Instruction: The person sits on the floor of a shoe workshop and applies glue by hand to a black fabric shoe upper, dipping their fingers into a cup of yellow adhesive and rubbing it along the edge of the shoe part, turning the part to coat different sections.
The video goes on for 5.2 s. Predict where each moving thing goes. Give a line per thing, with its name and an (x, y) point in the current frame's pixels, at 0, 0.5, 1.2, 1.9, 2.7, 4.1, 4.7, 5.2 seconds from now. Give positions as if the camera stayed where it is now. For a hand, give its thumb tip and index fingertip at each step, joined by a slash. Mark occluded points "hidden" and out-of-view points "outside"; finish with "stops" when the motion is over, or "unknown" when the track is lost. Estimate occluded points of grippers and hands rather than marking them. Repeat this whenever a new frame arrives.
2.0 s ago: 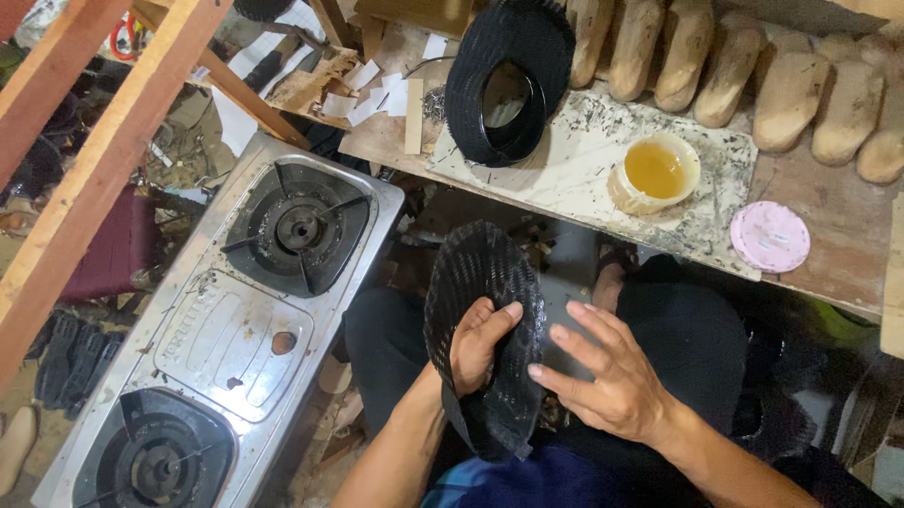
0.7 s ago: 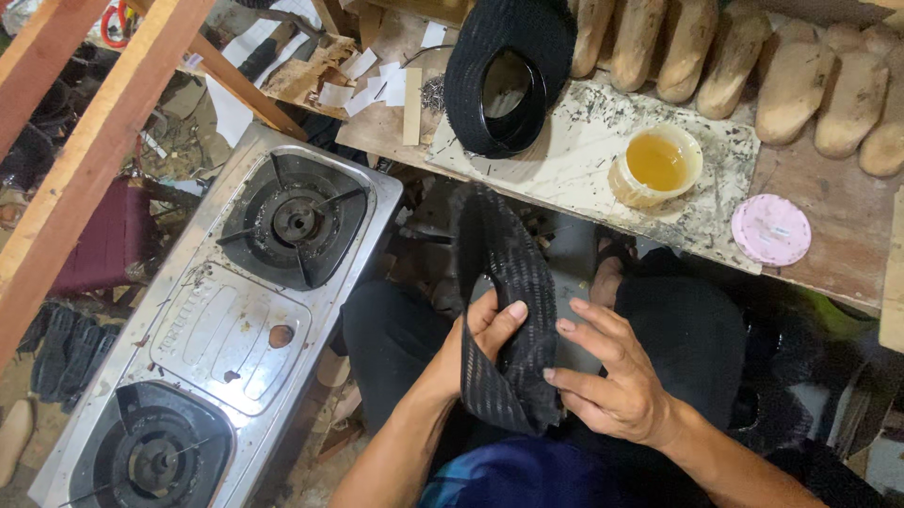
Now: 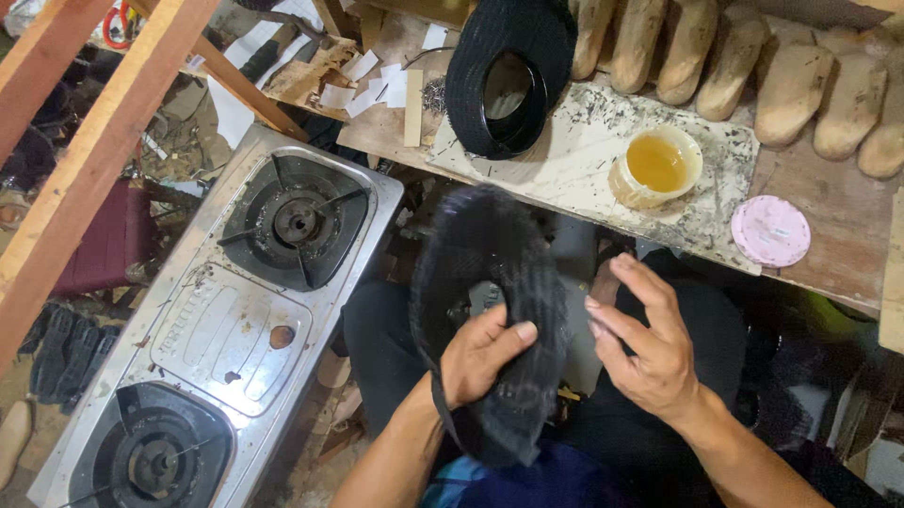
black mesh shoe upper: (492, 317) (448, 324) (528, 347) outside outside hidden hidden hidden
black mesh shoe upper: (510, 71) (510, 71) (510, 71) (510, 71) (510, 71) (514, 95) (409, 320) (457, 410)
left hand: (528, 329)/(550, 317) (508, 298)/(517, 285) (509, 339)/(513, 338) (495, 390)/(491, 386) (499, 401)/(496, 391) (477, 167)/(475, 173) (478, 358)/(459, 309) (485, 396)/(487, 389)
right hand: (597, 328)/(593, 303) (533, 406)/(573, 328) (624, 410)/(669, 360) outside outside (744, 485)/(774, 489) (712, 375)/(730, 344) (597, 226)/(619, 168)

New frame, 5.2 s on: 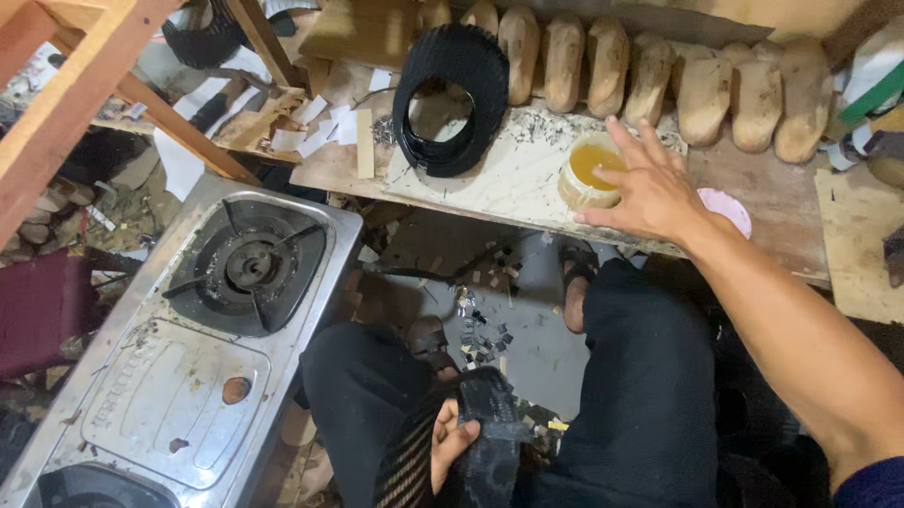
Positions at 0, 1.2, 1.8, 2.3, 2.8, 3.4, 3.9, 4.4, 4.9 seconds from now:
black mesh shoe upper: (452, 440) (489, 468) (501, 460) (438, 453) (421, 442) (485, 452) (470, 440) (431, 435) (453, 426)
left hand: (481, 417)/(482, 409) (511, 387)/(510, 373) (512, 389)/(512, 371) (453, 386)/(457, 371) (429, 377)/(427, 367) (499, 384)/(515, 380) (477, 381)/(483, 372) (423, 367)/(438, 353) (435, 356)/(453, 344)
right hand: (571, 215)/(582, 158) (576, 415)/(546, 394) (583, 405)/(556, 406) (608, 232)/(613, 204) (591, 201)/(610, 197) (556, 395)/(533, 382) (548, 401)/(524, 393) (576, 203)/(591, 159) (581, 290)/(580, 276)

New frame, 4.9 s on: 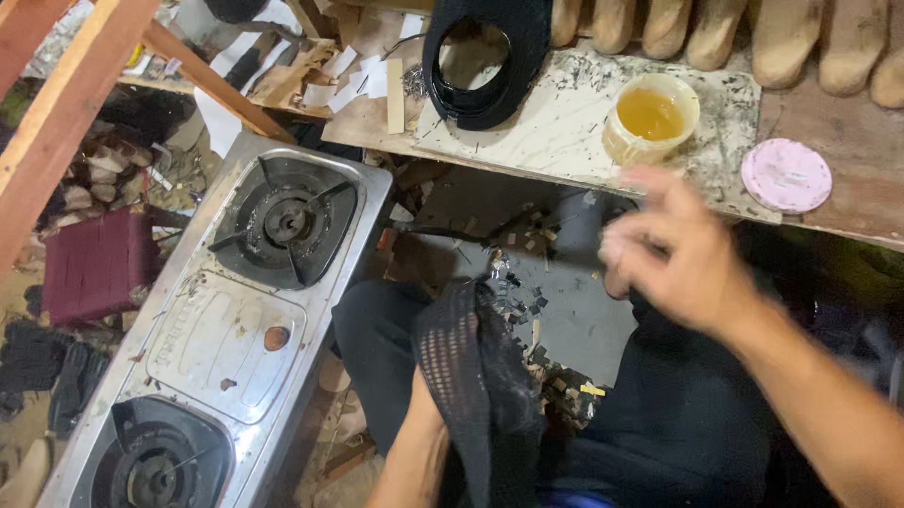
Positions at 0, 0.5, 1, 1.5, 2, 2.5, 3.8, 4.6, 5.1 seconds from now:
black mesh shoe upper: (477, 388) (515, 409) (512, 415) (513, 422) (501, 416) (484, 412) (498, 413) (500, 411) (493, 402)
left hand: (459, 319)/(478, 307) (517, 345)/(535, 339) (514, 340)/(531, 335) (522, 362)/(531, 356) (498, 333)/(511, 339) (507, 352)/(526, 351) (525, 350)/(547, 332) (524, 343)/(544, 331) (529, 351)/(543, 349)
right hand: (617, 255)/(617, 240) (584, 358)/(554, 333) (563, 386)/(555, 336) (582, 366)/(556, 341) (593, 375)/(569, 355) (608, 219)/(616, 183) (600, 380)/(576, 366) (597, 350)/(571, 331) (566, 380)/(557, 309)

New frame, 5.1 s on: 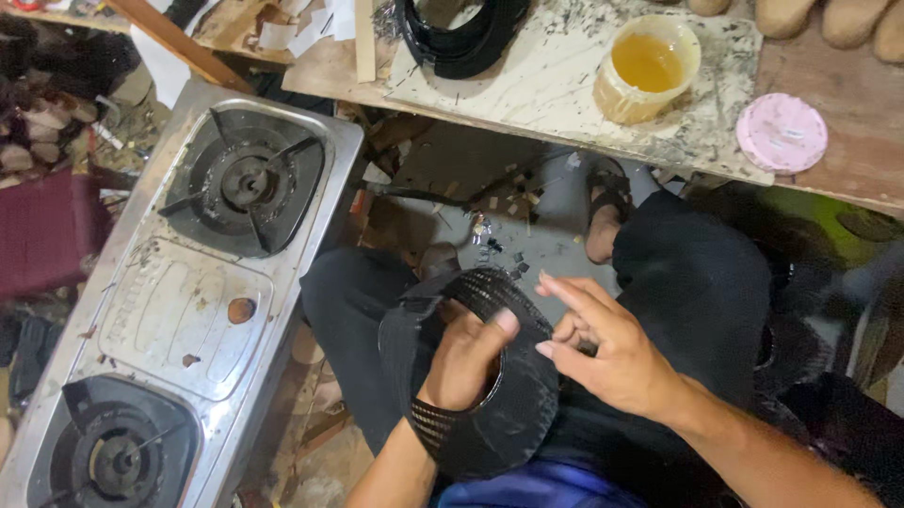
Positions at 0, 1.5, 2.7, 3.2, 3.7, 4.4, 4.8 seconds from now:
black mesh shoe upper: (470, 374) (466, 387) (455, 382) (453, 394) (465, 390) (461, 394) (480, 408)
left hand: (508, 321)/(523, 318) (500, 340)/(505, 369) (510, 341)/(530, 328) (511, 341)/(521, 329) (482, 337)/(502, 338) (484, 332)/(501, 314) (510, 356)/(524, 326)
right hand: (546, 350)/(538, 277) (587, 368)/(561, 363) (579, 352)/(542, 334) (585, 326)/(555, 302) (629, 109)/(650, 59) (575, 327)/(560, 286) (584, 342)/(548, 324)

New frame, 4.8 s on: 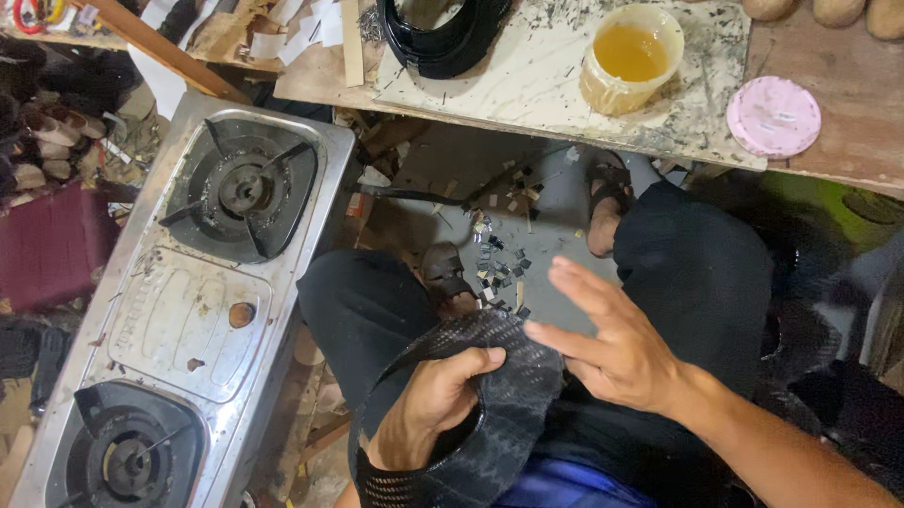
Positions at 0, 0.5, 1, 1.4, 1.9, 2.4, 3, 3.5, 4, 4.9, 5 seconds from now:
black mesh shoe upper: (466, 409) (462, 407) (446, 375) (452, 367) (470, 374) (469, 383) (472, 373) (467, 363) (481, 377) stops
left hand: (495, 356)/(509, 326) (477, 350)/(486, 338) (439, 346)/(446, 313) (445, 313)/(463, 298) (477, 322)/(486, 307) (477, 331)/(489, 305) (474, 317)/(474, 337) (467, 315)/(465, 329) (486, 336)/(496, 323) (491, 328)/(495, 334) (488, 330)/(498, 330)
right hand: (569, 340)/(529, 323) (573, 303)/(537, 283) (606, 97)/(628, 35) (606, 150)/(623, 148) (566, 297)/(538, 275) (567, 293)/(531, 273) (587, 151)/(594, 104) (547, 248)/(543, 213) (550, 305)/(522, 280) (554, 302)/(516, 277) (557, 299)/(518, 273)

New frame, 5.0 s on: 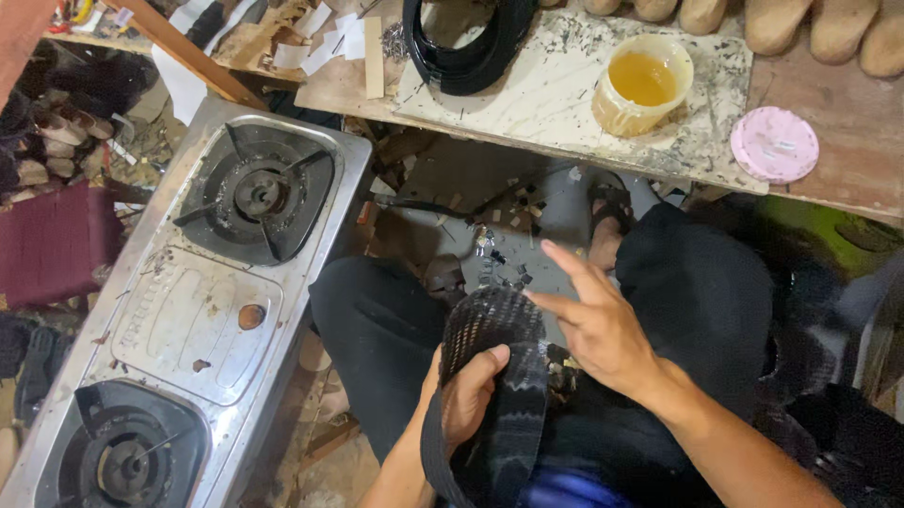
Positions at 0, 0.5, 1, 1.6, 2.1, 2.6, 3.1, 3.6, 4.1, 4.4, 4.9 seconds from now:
black mesh shoe upper: (487, 392) (489, 382) (466, 371) (494, 364) (495, 374) (493, 364) (480, 360) (484, 368) (484, 368) (477, 360) (473, 341)
left hand: (500, 344)/(509, 345) (497, 337)/(503, 324) (471, 324)/(481, 320) (514, 313)/(518, 320) (515, 327)/(519, 339) (501, 303)/(507, 298) (519, 323)/(516, 354) (522, 341)/(519, 370) (517, 337)/(535, 345) (509, 323)/(524, 328) (489, 298)/(503, 296)
right hand: (567, 316)/(531, 289) (554, 303)/(547, 247) (597, 125)/(630, 74) (557, 346)/(535, 317) (581, 344)/(556, 327) (574, 344)/(548, 331) (566, 345)/(550, 315) (563, 345)/(540, 320) (573, 350)/(546, 332) (564, 350)/(541, 342) (555, 356)/(546, 320)

